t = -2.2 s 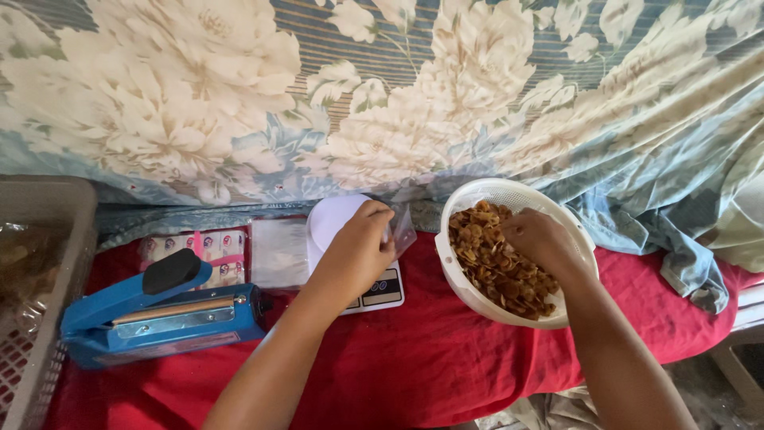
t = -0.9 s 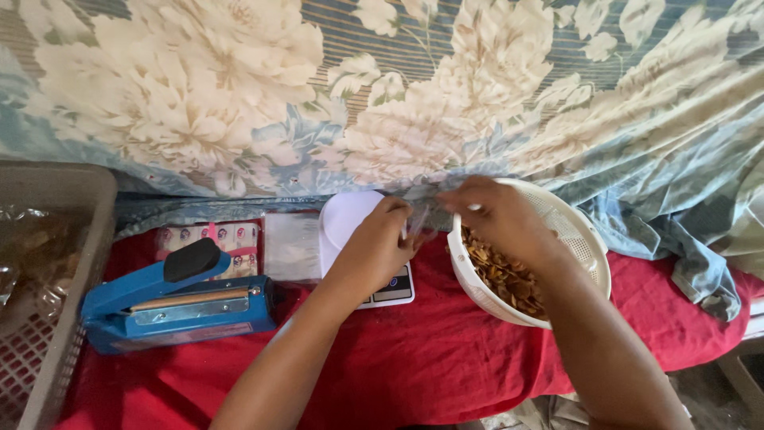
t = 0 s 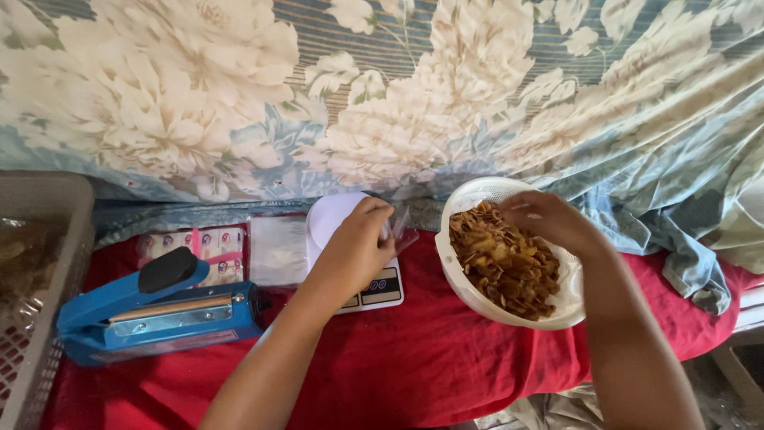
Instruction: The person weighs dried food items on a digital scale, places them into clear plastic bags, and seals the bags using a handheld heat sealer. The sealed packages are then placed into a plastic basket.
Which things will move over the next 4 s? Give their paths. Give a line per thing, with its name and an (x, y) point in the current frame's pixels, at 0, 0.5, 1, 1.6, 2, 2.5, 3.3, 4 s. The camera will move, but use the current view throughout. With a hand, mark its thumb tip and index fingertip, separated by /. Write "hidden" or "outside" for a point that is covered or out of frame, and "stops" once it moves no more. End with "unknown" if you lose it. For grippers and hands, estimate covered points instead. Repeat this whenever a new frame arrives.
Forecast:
left hand: (390, 243)/(392, 211) (391, 246)/(394, 216) (390, 253)/(393, 222) (395, 251)/(399, 224) (397, 251)/(401, 224) (396, 251)/(399, 222) stops
right hand: (506, 221)/(505, 209) (500, 211)/(500, 212) (495, 227)/(487, 223) (490, 236)/(488, 230) (436, 229)/(422, 216) (487, 238)/(484, 229) (482, 268)/(473, 250) (486, 261)/(486, 248)

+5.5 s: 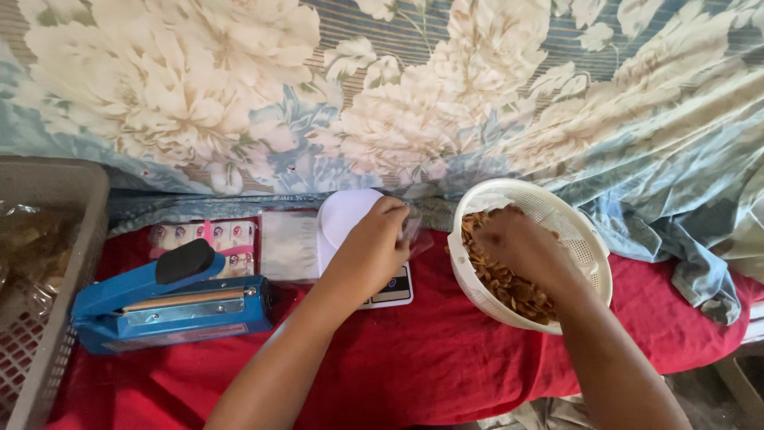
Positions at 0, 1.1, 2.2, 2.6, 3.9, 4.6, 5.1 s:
left hand: (405, 240)/(410, 211) (407, 247)/(413, 220) (421, 253)/(411, 241) (415, 244)/(415, 221) (401, 234)/(409, 203) (403, 240)/(412, 211) (401, 240)/(408, 207)
right hand: (476, 238)/(478, 235) (458, 218)/(455, 208) (446, 237)/(436, 224) (449, 234)/(423, 223) (516, 238)/(512, 237) (444, 219)/(437, 206) (486, 227)/(486, 227)

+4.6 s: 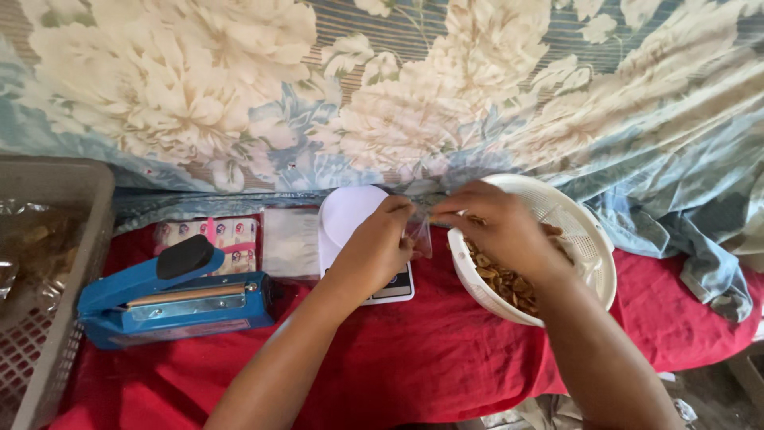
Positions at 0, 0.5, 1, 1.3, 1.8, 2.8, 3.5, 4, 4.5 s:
golden-brown dried chip: hidden hidden hidden hidden hidden (423, 226) (402, 227) hidden hidden
left hand: (404, 240)/(413, 211) (402, 239)/(409, 207) (416, 247)/(417, 215) (406, 242)/(411, 206) (401, 234)/(407, 204) (409, 247)/(411, 227) (401, 233)/(406, 201) (401, 238)/(410, 205) (402, 238)/(411, 209)
right hand: (445, 219)/(438, 205) (488, 226)/(488, 226) (445, 225)/(440, 215) (491, 193)/(488, 186) (519, 219)/(517, 214) (449, 228)/(440, 217) (509, 262)/(500, 245) (497, 221)/(494, 213) (505, 223)/(500, 219)

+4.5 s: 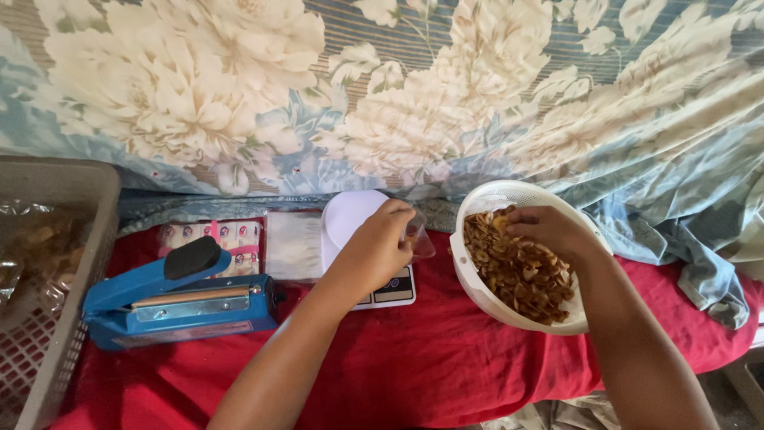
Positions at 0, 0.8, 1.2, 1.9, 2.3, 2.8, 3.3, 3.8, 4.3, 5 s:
golden-brown dried chip: (501, 222) (483, 216) hidden hidden hidden hidden hidden hidden hidden hidden
right hand: (508, 229)/(503, 224) (491, 223)/(491, 214) (453, 216)/(445, 205) (486, 212)/(484, 201) (459, 212)/(448, 197) (513, 267)/(516, 233) (537, 237)/(533, 226) (513, 252)/(509, 242) (493, 234)/(489, 223) (487, 263)/(483, 254)

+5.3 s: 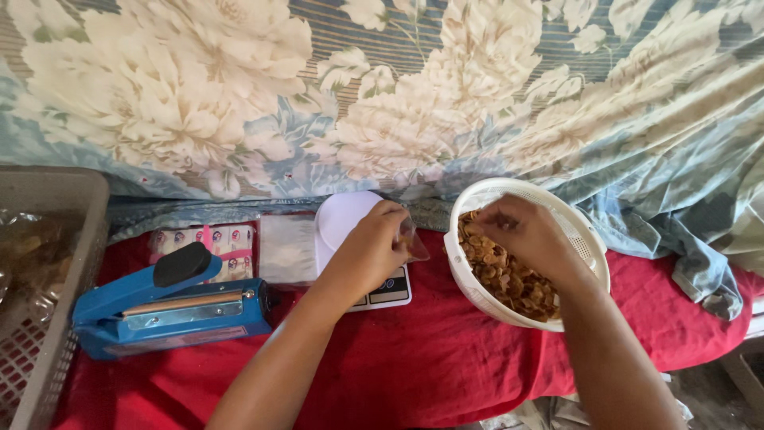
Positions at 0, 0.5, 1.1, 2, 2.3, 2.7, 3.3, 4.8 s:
left hand: (402, 246)/(408, 213) (396, 245)/(402, 209) (390, 242)/(401, 202) (417, 256)/(412, 242) (410, 252)/(415, 214) (400, 242)/(409, 205) (402, 244)/(410, 203) (408, 248)/(415, 209)
right hand: (475, 228)/(477, 220) (465, 216)/(460, 201) (542, 230)/(537, 216) (456, 232)/(447, 224) (468, 221)/(454, 205) (511, 265)/(503, 245) (519, 240)/(509, 234) (471, 213)/(475, 209)

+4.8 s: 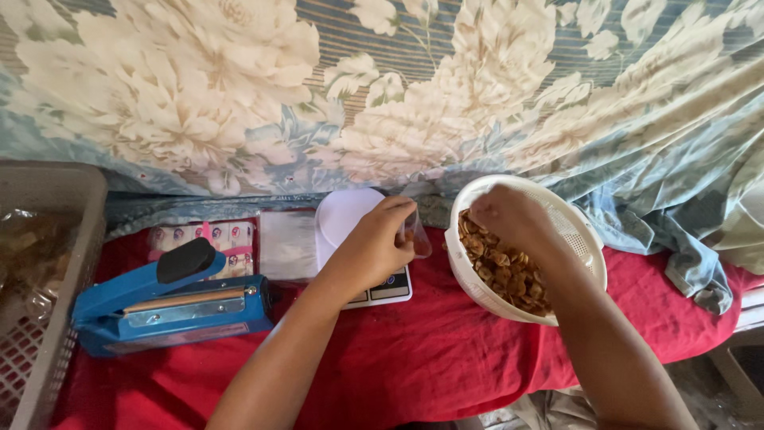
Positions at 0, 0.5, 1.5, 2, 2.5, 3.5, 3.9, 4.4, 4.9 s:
left hand: (407, 246)/(415, 206) (408, 246)/(415, 208) (416, 253)/(416, 229) (395, 237)/(404, 202) (394, 238)/(404, 200) (397, 237)/(409, 201) (398, 243)/(409, 206) (413, 252)/(413, 229) (396, 245)/(406, 207)
right hand: (470, 211)/(473, 206) (497, 216)/(492, 213) (425, 242)/(420, 241) (471, 246)/(458, 217) (533, 242)/(522, 224) (494, 234)/(489, 227) (479, 235)/(481, 226) (442, 228)/(427, 212) (479, 263)/(467, 243)

